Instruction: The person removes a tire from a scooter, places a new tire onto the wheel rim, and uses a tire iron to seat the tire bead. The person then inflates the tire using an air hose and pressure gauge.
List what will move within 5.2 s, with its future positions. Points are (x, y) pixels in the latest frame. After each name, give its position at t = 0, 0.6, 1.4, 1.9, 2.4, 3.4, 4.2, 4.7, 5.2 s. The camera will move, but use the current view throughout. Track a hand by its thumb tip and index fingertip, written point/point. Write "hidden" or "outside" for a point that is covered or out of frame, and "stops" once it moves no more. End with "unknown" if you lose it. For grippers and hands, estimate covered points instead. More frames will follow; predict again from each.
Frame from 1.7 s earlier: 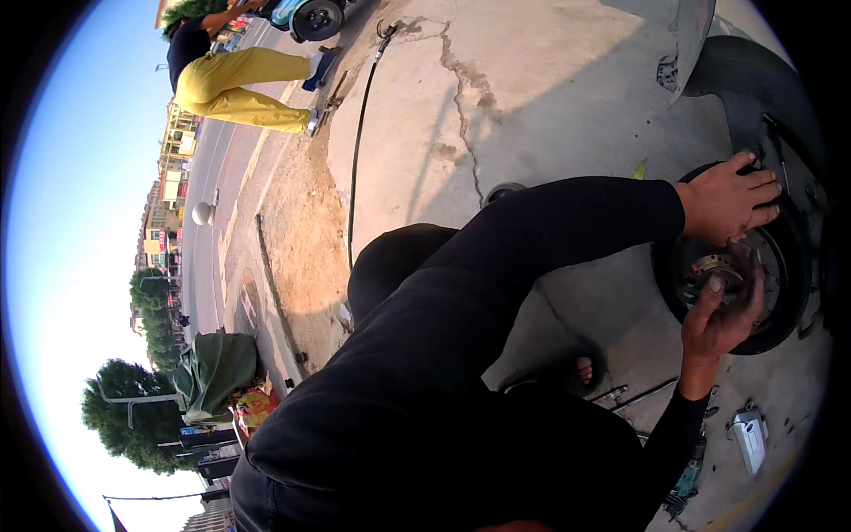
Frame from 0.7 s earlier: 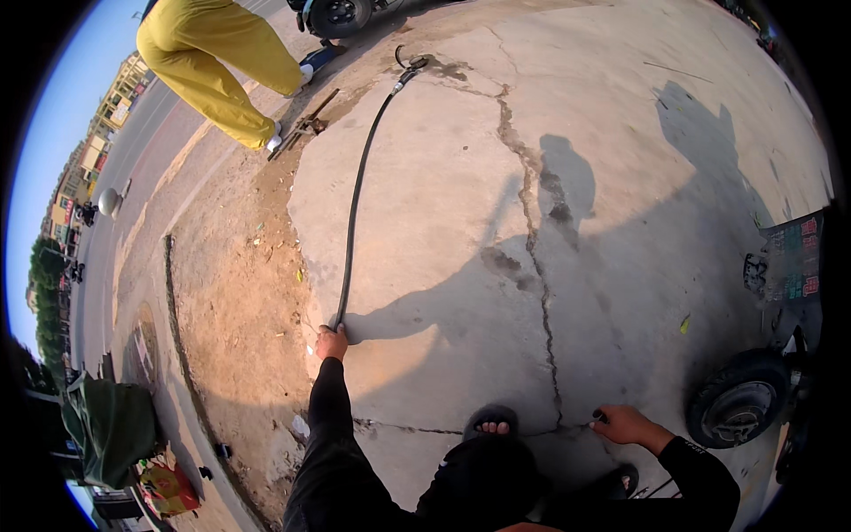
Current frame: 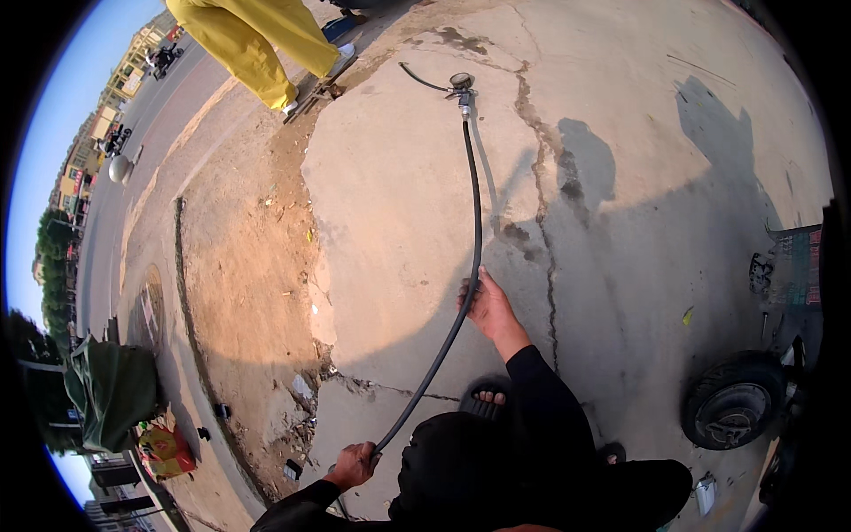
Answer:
tire inflator with pressure gauge and black air hose: (461, 88) (471, 275) (471, 275) (554, 416) (607, 396) (628, 438) (611, 439) (624, 421) (618, 432)
left hand: (379, 458)/(371, 451) (450, 248)/(435, 256) (469, 264)/(465, 258) (565, 385)/(580, 379) (614, 371)/(629, 366) (682, 420)/(689, 409) (679, 419)/(687, 410) (683, 422)/(687, 414) (668, 419)/(679, 403)
right hand: (482, 271)/(461, 287) (566, 325)/(568, 323) (630, 446)/(616, 446) (659, 406)/(643, 402) (679, 413)/(673, 415) (690, 424)/(688, 419) (690, 417)/(686, 413) stops

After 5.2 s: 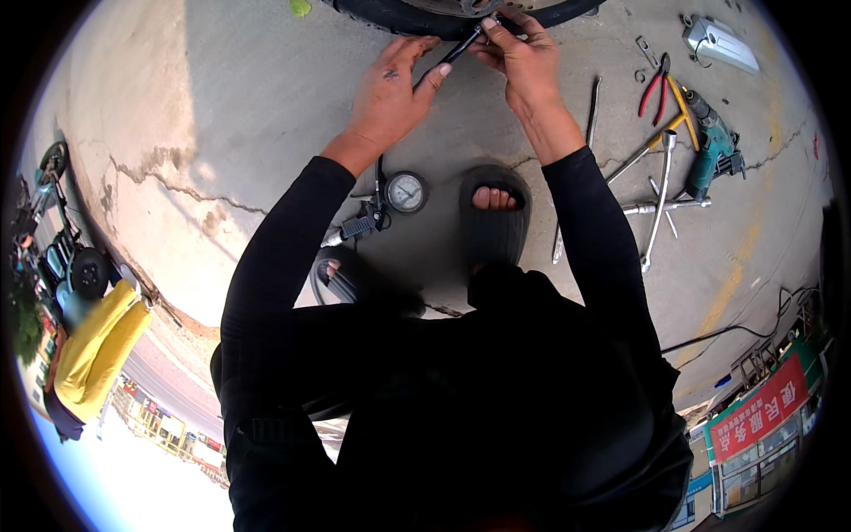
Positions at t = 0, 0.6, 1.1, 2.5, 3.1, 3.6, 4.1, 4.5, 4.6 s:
tire inflator with pressure gauge and black air hose: (396, 197) (373, 195) (385, 219) (386, 215) (391, 216) (393, 220) stops
left hand: (447, 77)/(430, 44) (358, 229)/(347, 193) (353, 254)/(344, 225) (351, 252)/(340, 237) (354, 250)/(342, 235) stops

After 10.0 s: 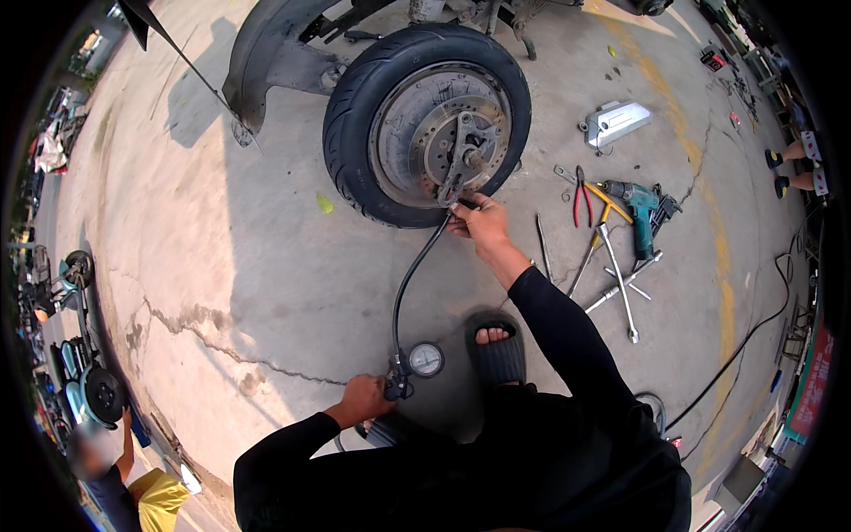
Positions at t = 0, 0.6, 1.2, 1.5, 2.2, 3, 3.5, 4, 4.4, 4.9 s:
tire inflator with pressure gauge and black air hose: (416, 364) (417, 366) (416, 363) (414, 361) (417, 361) (412, 356) (409, 384) (361, 365) (355, 369) (355, 369)
left hand: (394, 400)/(379, 392) (390, 401)/(378, 391) (393, 402)/(378, 376) (399, 406)/(379, 376) (391, 398)/(379, 390) (384, 401)/(380, 363) (379, 414)/(377, 389) (334, 399)/(330, 369) (361, 364)/(352, 317) (398, 398)/(394, 372)
right hand: (454, 204)/(455, 199) (453, 203)/(456, 198) (453, 202)/(456, 196) (453, 204)/(457, 196) (457, 197)/(459, 192) (459, 218)/(430, 225) (424, 248)/(403, 260) (425, 295)/(428, 298) (403, 451)/(388, 411) (416, 393)/(427, 386)

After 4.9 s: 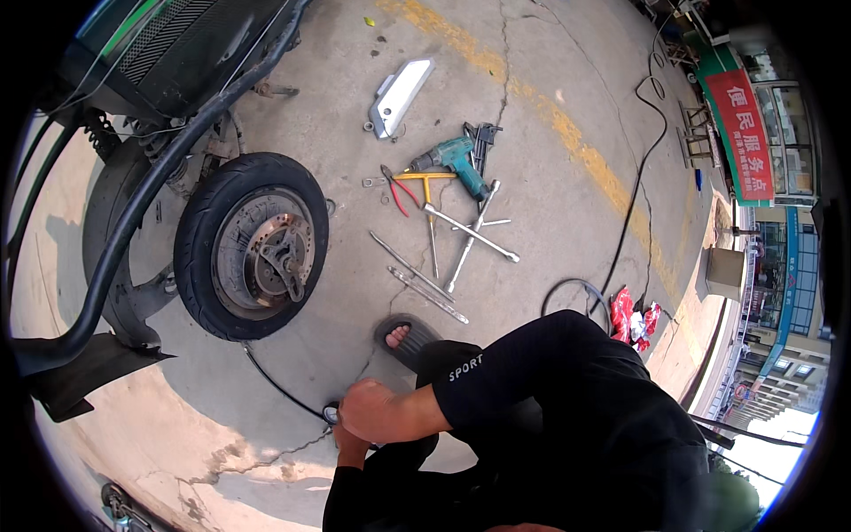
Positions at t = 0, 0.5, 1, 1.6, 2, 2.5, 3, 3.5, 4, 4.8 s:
left hand: (374, 416)/(358, 402) (385, 488)/(359, 466) outside (365, 412)/(335, 395) (497, 186)/(456, 190) outside outside outside outside outside
right hand: (371, 421)/(374, 413) (414, 434)/(409, 412) (604, 388)/(595, 389) (680, 281)/(669, 287) (712, 189)/(705, 196) (746, 179)/(742, 186) (717, 108)/(716, 116) (718, 64)/(717, 68) (714, 61)/(713, 63) (711, 46)/(710, 46)

